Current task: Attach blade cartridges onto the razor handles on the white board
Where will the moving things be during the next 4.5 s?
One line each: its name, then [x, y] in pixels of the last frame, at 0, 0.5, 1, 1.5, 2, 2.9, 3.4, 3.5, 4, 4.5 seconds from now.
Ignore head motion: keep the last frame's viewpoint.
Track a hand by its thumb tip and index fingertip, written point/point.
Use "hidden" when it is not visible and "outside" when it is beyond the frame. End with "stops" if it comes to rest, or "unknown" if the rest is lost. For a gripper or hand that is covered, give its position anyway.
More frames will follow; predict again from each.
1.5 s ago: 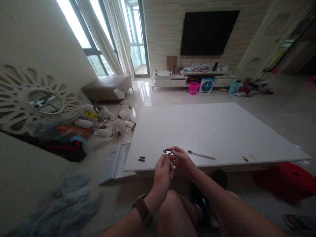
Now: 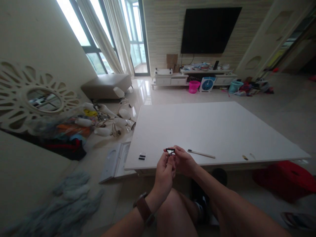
gray and black razor handle: [170, 161] [170, 161] [171, 161] [170, 161] [170, 160] [170, 168] [170, 163] stops

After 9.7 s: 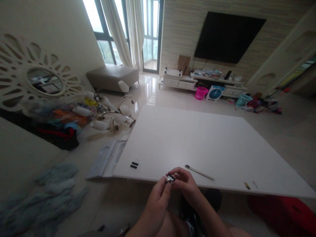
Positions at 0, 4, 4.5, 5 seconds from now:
gray and black razor handle: [168, 184] [170, 194] [173, 194] [170, 189]
black and green blade cartridge: [171, 177] [178, 187] [181, 188] [177, 181]
left hand: [173, 184]/[174, 184] [177, 192]/[176, 200] [180, 194]/[179, 201] [178, 188]/[177, 194]

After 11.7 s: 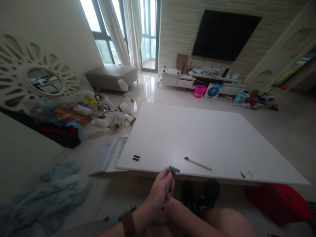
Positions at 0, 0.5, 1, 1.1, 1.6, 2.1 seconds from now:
gray and black razor handle: [168, 188] [169, 186] [164, 175] [164, 176] [161, 182] [161, 185]
black and green blade cartridge: [174, 169] [172, 168] [166, 162] [165, 162] [162, 162] [163, 164]
left hand: [174, 170]/[175, 175] [173, 169]/[175, 175] [169, 164]/[169, 170] [168, 163]/[168, 169] [167, 163]/[164, 169] [167, 166]/[165, 172]

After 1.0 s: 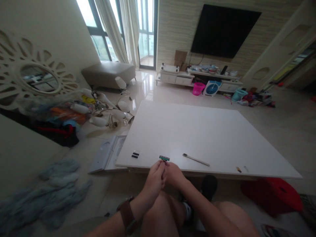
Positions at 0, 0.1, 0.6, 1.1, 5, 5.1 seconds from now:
gray and black razor handle: [162, 171] [162, 172] [160, 177] [160, 181] hidden [160, 176]
right hand: [158, 173]/[159, 175] [167, 153]/[165, 160] [160, 161]/[160, 158] [161, 162]/[160, 161] unknown

